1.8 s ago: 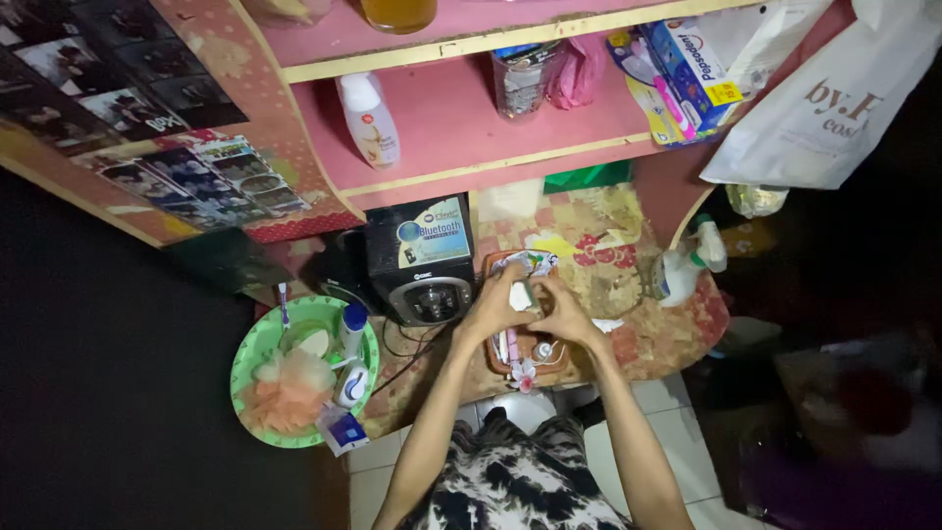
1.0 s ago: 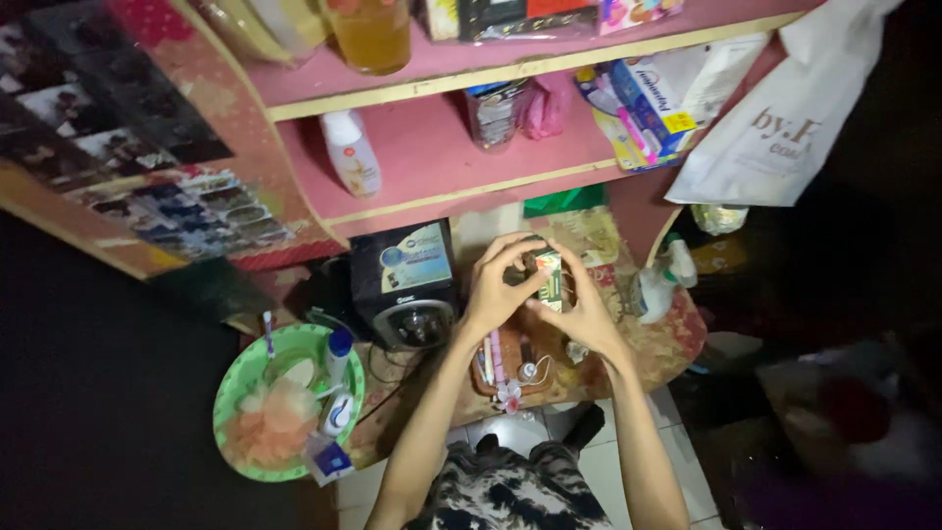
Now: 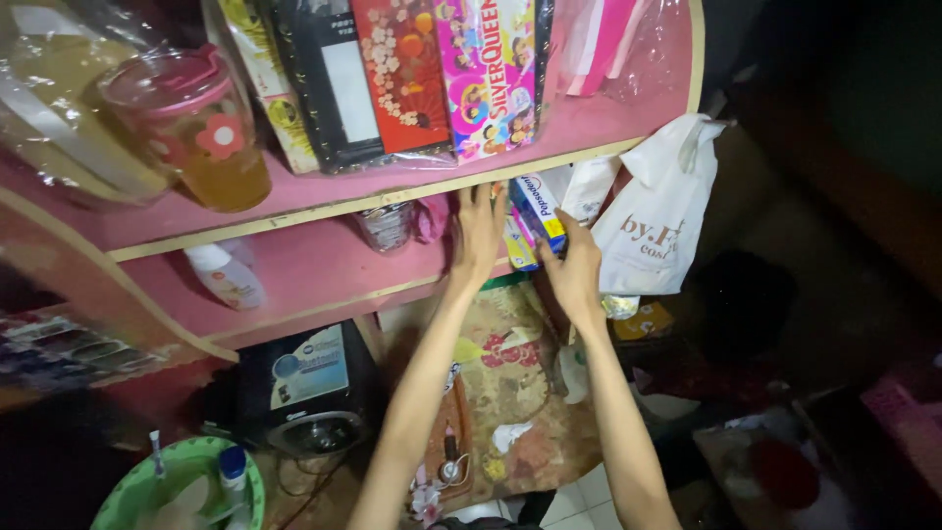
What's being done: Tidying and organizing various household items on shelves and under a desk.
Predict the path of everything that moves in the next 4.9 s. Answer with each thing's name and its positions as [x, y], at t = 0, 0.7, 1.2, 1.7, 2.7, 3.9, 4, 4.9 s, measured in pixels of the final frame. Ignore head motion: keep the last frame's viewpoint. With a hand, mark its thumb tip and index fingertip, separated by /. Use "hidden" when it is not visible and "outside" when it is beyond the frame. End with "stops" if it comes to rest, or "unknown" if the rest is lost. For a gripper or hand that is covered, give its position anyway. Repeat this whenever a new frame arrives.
small green patterned box: [493, 193] hidden hidden hidden [439, 241] [456, 241] [478, 247] hidden
Pepsodent toothpaste box: [539, 211] [514, 226] [494, 245] [498, 243] [476, 223] [494, 226] stops
pack of colorful toothbrushes: [517, 240] [545, 222] [532, 224] stops
left hand: [504, 191]/[493, 169] [476, 169]/[468, 166] [481, 179]/[471, 176] [477, 203]/[473, 183] [492, 265]/[466, 251] [466, 254]/[442, 216] [482, 252]/[448, 217] [476, 166]/[473, 151]
right hand: [543, 242]/[561, 209] [510, 264]/[530, 234] [483, 270]/[505, 231] [549, 271]/[537, 238] [540, 264]/[525, 242] [522, 271]/[519, 241] [521, 266]/[518, 238] [555, 262]/[561, 240]

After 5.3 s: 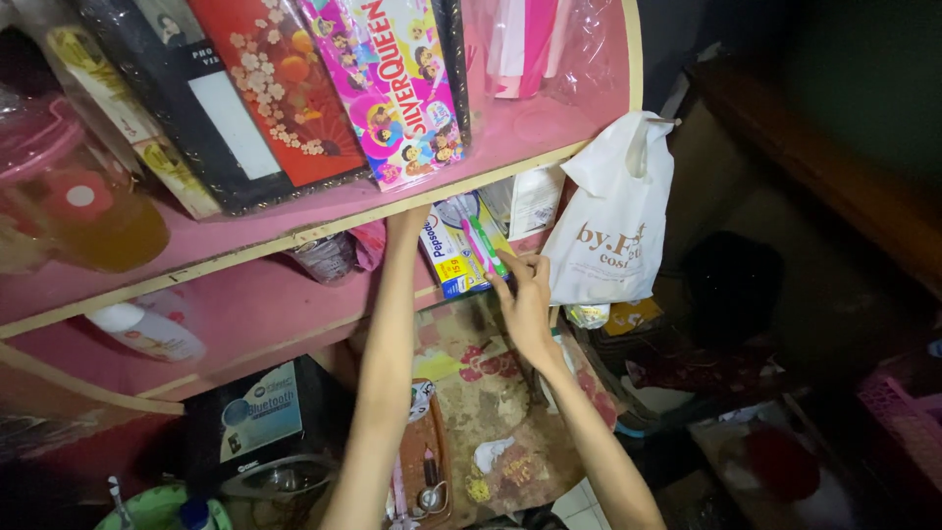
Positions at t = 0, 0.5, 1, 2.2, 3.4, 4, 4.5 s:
pack of colorful toothbrushes: [480, 241] [476, 246] [476, 279] stops
left hand: [430, 177]/[426, 164] [431, 300]/[435, 285] [326, 403]/[332, 412] [302, 389]/[301, 383] [387, 466]/[401, 447] [387, 504]/[397, 464] [391, 502]/[402, 472]
right hand: [491, 275]/[501, 251] [495, 275]/[504, 251] [506, 294]/[517, 269] [418, 181]/[426, 161] [468, 416]/[462, 399] [410, 483]/[417, 464] [420, 468]/[412, 441]

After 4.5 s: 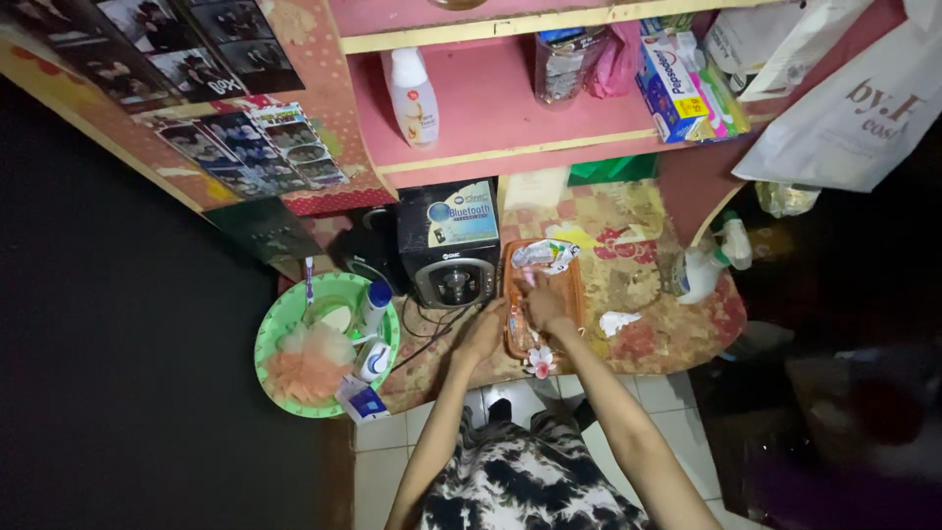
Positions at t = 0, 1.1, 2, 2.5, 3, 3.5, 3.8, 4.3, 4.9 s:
small orange tube: [518, 318] [596, 129] [627, 25] [637, 13] [658, 42] [649, 7] outside hidden hidden
clear plastic cup with sachets: [564, 66] [564, 66] [564, 66] [564, 66] [585, 43] [578, 35] [580, 36] [589, 35] [608, 31]
left hand: [498, 318]/[510, 300] [534, 250]/[543, 251] [464, 249]/[473, 249] [494, 227]/[499, 221] [584, 89]/[559, 6] [586, 92]/[559, 23] [587, 101]/[560, 33] [589, 113]/[566, 20] [609, 107]/[580, 28]
right hand: [522, 304]/[519, 282] [618, 135]/[607, 134] [655, 21]/[660, 18] [654, 26]/[653, 8] [672, 71]/[675, 51] [669, 29]/[671, 9] [635, 19]/outside [630, 30]/[618, 8] [631, 41]/[618, 31]

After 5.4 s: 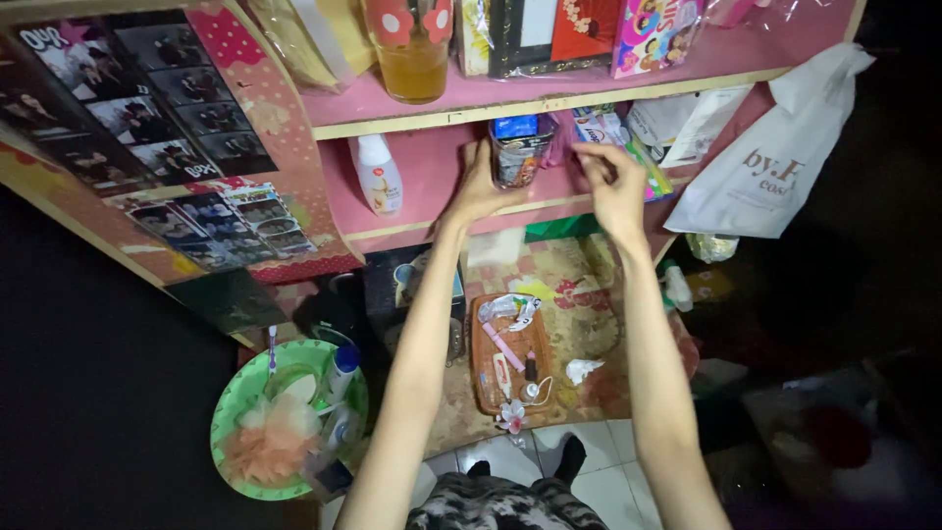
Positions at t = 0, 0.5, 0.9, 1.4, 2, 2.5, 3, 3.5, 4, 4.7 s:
white, yellow and green packet: [509, 309] [509, 309] [509, 309] [509, 309] [514, 326] [537, 322] [617, 272] [672, 194] [694, 168] [810, 176]
slim pink tube: [502, 346] [502, 346] [502, 346] [496, 346] [518, 384] stops
left hand: [527, 198]/[495, 144] [525, 186]/[472, 116] [505, 308]/[510, 287] [488, 390]/[476, 377] [493, 371]/[478, 370] [525, 347]/[531, 330] [595, 309]/[590, 295] [620, 286]/[614, 275] [632, 210]/[627, 200] [698, 142]/[696, 97]
right hand: [584, 161]/[576, 148] [597, 253]/[585, 231] [529, 332]/[520, 325] [493, 367]/[495, 348] [537, 309]/[527, 296] [563, 307]/[565, 299] [601, 298]/[598, 282] [674, 171]/[665, 190] [691, 166]/[686, 171] [802, 196]/[794, 205]

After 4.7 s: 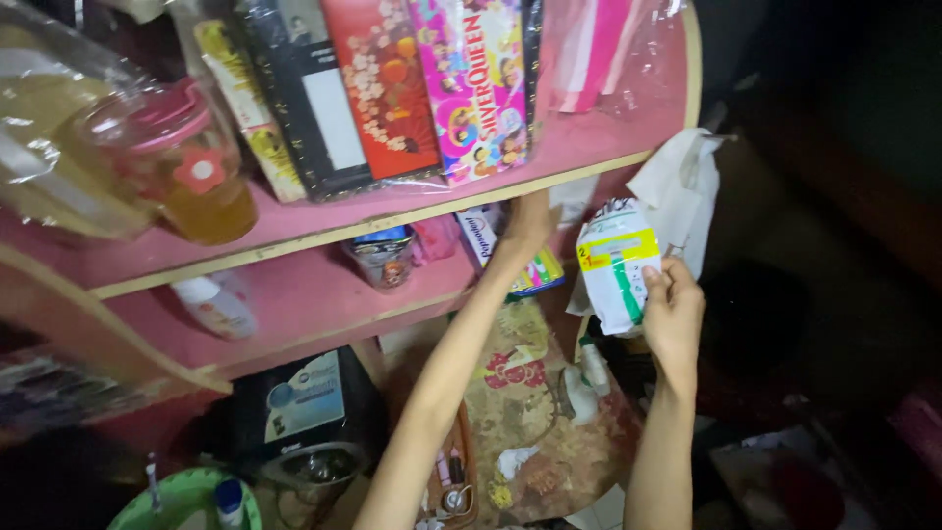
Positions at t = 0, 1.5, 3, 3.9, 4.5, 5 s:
white, yellow and green packet: [620, 268] [577, 208] [550, 211] [549, 189] [549, 172] [538, 178]
flat white pouch: [574, 199] hidden hidden [572, 187] [570, 173] [571, 174]
left hand: [566, 210]/[555, 170] [582, 207]/[556, 170] [550, 215]/[535, 197] [551, 176]/[534, 160] [543, 171]/[529, 162] [517, 182]/[519, 170]
right hand: [650, 267]/[646, 275] [580, 283]/[587, 255] [576, 300]/[580, 279] [549, 225]/[560, 192] [551, 222]/[563, 202] [539, 190]/[546, 183]

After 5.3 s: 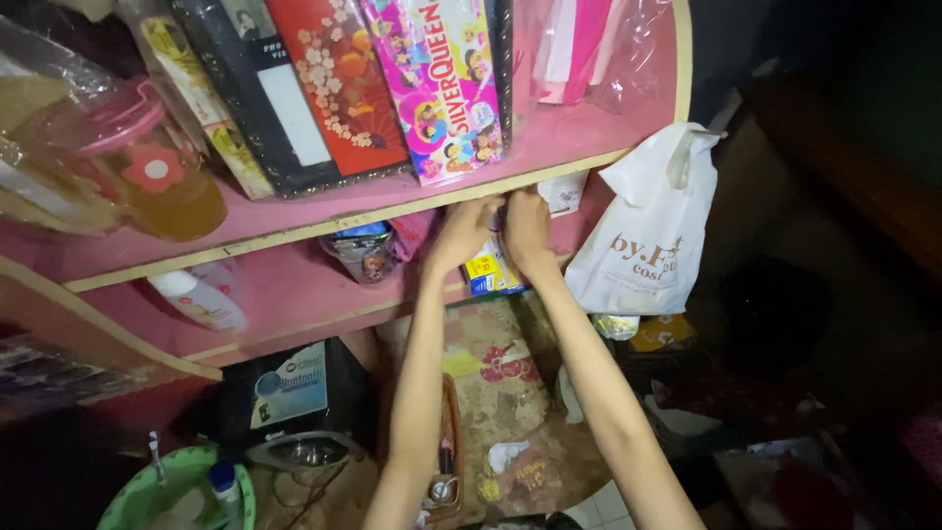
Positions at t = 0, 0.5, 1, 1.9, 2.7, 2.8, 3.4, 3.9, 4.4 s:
pack of colorful toothbrushes: [508, 268] [508, 268] [507, 307] [362, 492] stops
white, yellow and green packet: [517, 210] [489, 242] [448, 289] stops
slim pink tube: hidden [420, 470] [420, 470] [397, 468] [435, 425] [441, 415] [440, 424] [434, 445] outside
small white and orange tube: hidden [399, 506] [399, 506] [396, 512] [443, 442] [447, 432] [443, 426] [435, 458] [427, 497]
white cord loop: hidden [452, 523] [452, 523] [452, 523] [452, 523] [452, 523] [446, 495] [394, 469] [353, 471]
flat white pouch: [561, 194] [555, 239] stops
left hand: [495, 203]/[499, 186] [408, 309]/[411, 288] [396, 382]/[401, 360] [394, 485]/[398, 477] [427, 479]/[422, 450] [432, 492]/[431, 459] [446, 487]/[461, 476] [419, 436]/[426, 429] [382, 436]/[393, 429]
right hand: [513, 200]/[514, 195] [517, 212]/[538, 196] [493, 302]/[506, 274] [398, 488]/[419, 457] [443, 429]/[446, 419] [447, 417]/[448, 404] [444, 426]/[453, 412] [444, 451]/[452, 441] [440, 427]/[441, 423]

